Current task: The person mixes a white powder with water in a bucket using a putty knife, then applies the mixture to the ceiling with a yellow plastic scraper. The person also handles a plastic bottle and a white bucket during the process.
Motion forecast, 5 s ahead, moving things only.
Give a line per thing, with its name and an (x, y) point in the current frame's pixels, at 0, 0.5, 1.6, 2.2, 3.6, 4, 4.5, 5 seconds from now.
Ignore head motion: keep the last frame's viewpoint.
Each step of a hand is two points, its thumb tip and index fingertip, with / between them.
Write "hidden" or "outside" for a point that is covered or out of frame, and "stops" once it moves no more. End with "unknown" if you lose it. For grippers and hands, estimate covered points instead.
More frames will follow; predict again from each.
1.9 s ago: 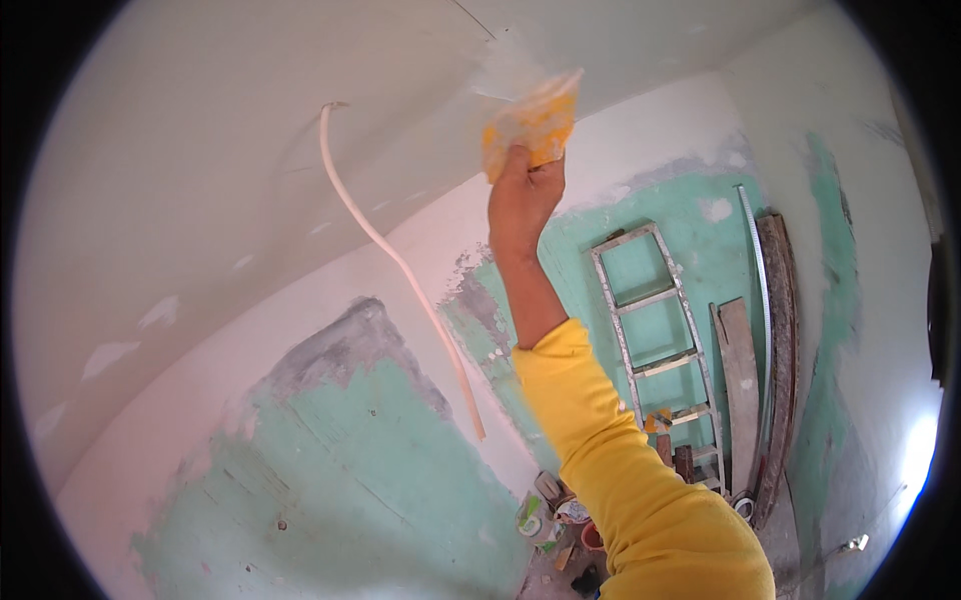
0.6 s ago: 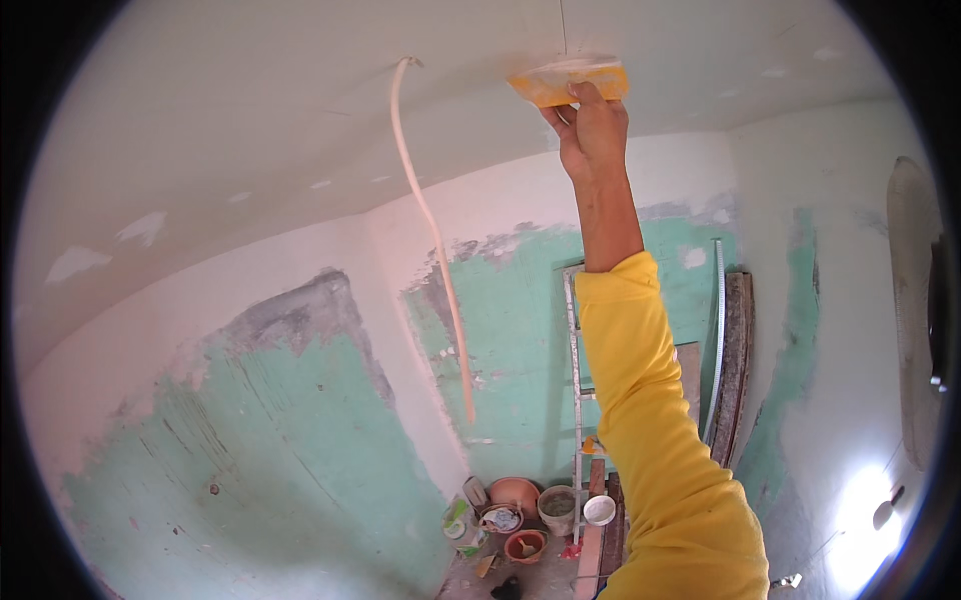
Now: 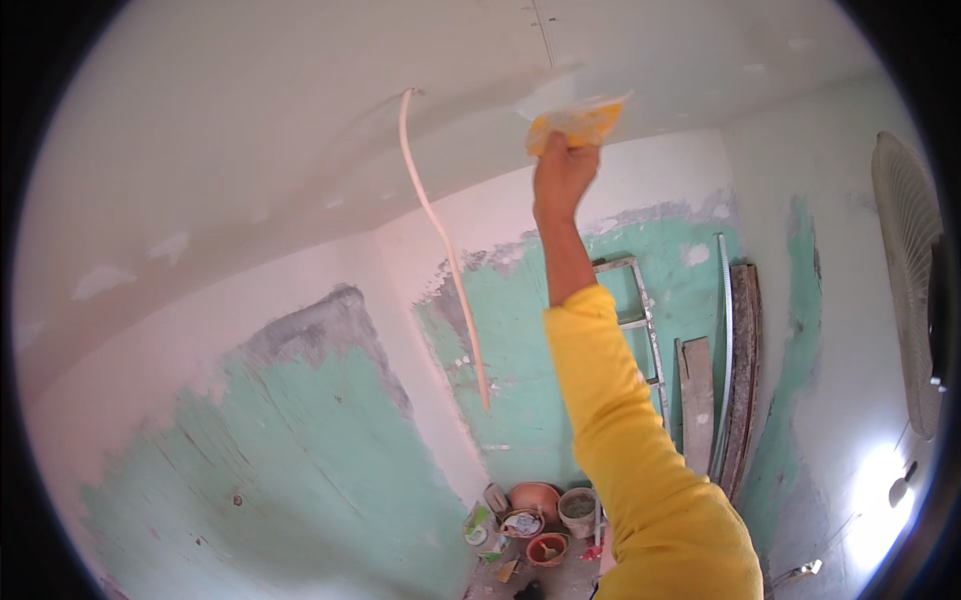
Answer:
yellow plastic scraper: (578, 123) (558, 134) (575, 93) (550, 118) (493, 113) (555, 134) (538, 69) (581, 70)
right hand: (557, 133)/(574, 118) (540, 143)/(560, 129) (524, 111)/(572, 91) (547, 119)/(552, 106) (464, 145)/(495, 116) (552, 136)/(557, 127) (536, 66)/(545, 51) (525, 85)/(563, 61)

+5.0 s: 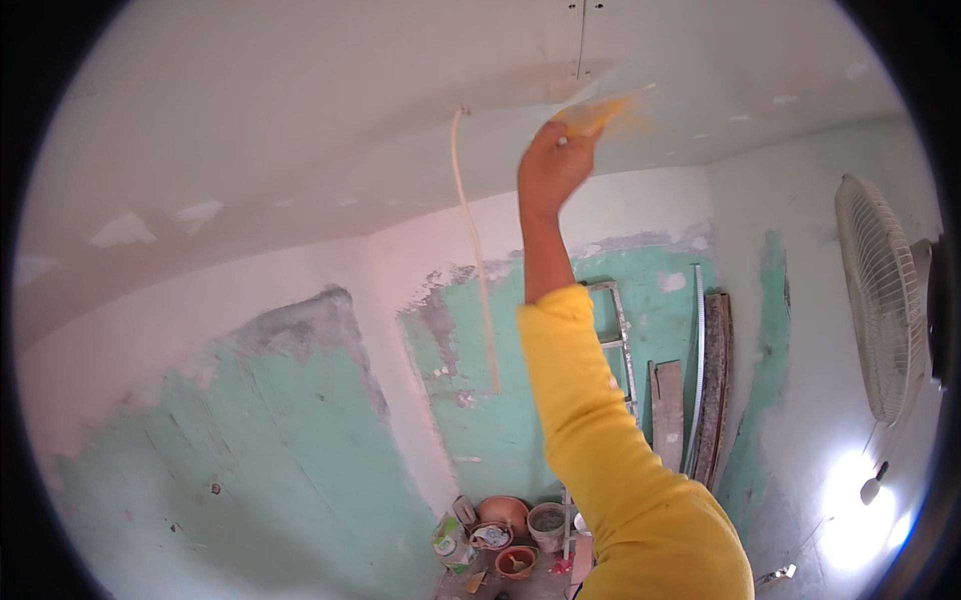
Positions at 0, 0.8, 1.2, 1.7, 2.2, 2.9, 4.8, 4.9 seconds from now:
yellow plastic scraper: (599, 115) (563, 113) (502, 55) (526, 65) (555, 115) (644, 337) (529, 414) (530, 412)
metal putty knife: hidden hidden hidden hidden hidden hidden (341, 373) (341, 349)
left hand: outside outside outside outside outside outside (396, 385)/(397, 378) (397, 362)/(397, 354)
right hand: (554, 123)/(585, 106) (567, 117)/(567, 107) (443, 98)/(499, 46) (472, 97)/(526, 72) (554, 118)/(556, 105) (634, 356)/(642, 337) (550, 407)/(539, 375) (549, 399)/(540, 365)

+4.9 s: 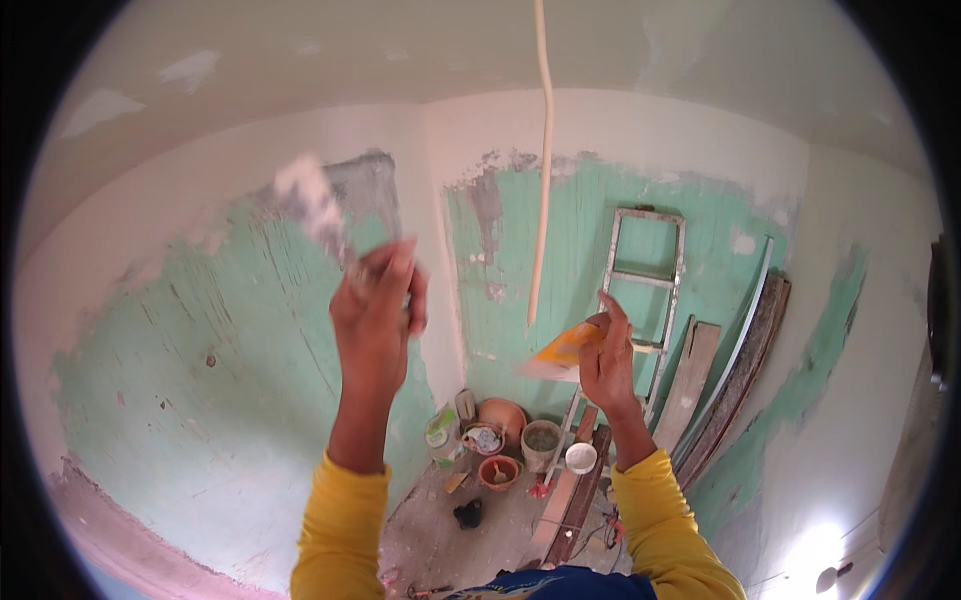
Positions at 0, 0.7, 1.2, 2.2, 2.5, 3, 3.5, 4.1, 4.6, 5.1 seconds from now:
yellow plastic scraper: (563, 351) (574, 310) (685, 111) (635, 140) (621, 125) (599, 127) (599, 113) (625, 96) (646, 85) (636, 97)
metal putty knife: (327, 228) outside outside outside outside outside outside outside outside outside
white electrical cable: (547, 156) (558, 116) (570, 64) outside outside outside outside outside stops
left hand: (400, 255)/(406, 243) (557, 20)/(537, 5) (523, 29)/(502, 21) outside outside (545, 14)/(548, 13) (547, 3)/(534, 0) outside outside outside
right hand: (589, 341)/(592, 297) (593, 287)/(577, 269) (674, 32)/(677, 29) (619, 70)/(629, 51) (626, 38)/(633, 55) (602, 57)/(603, 53) (590, 55)/(600, 44) (596, 34)/outside (598, 27)/outside (612, 36)/outside

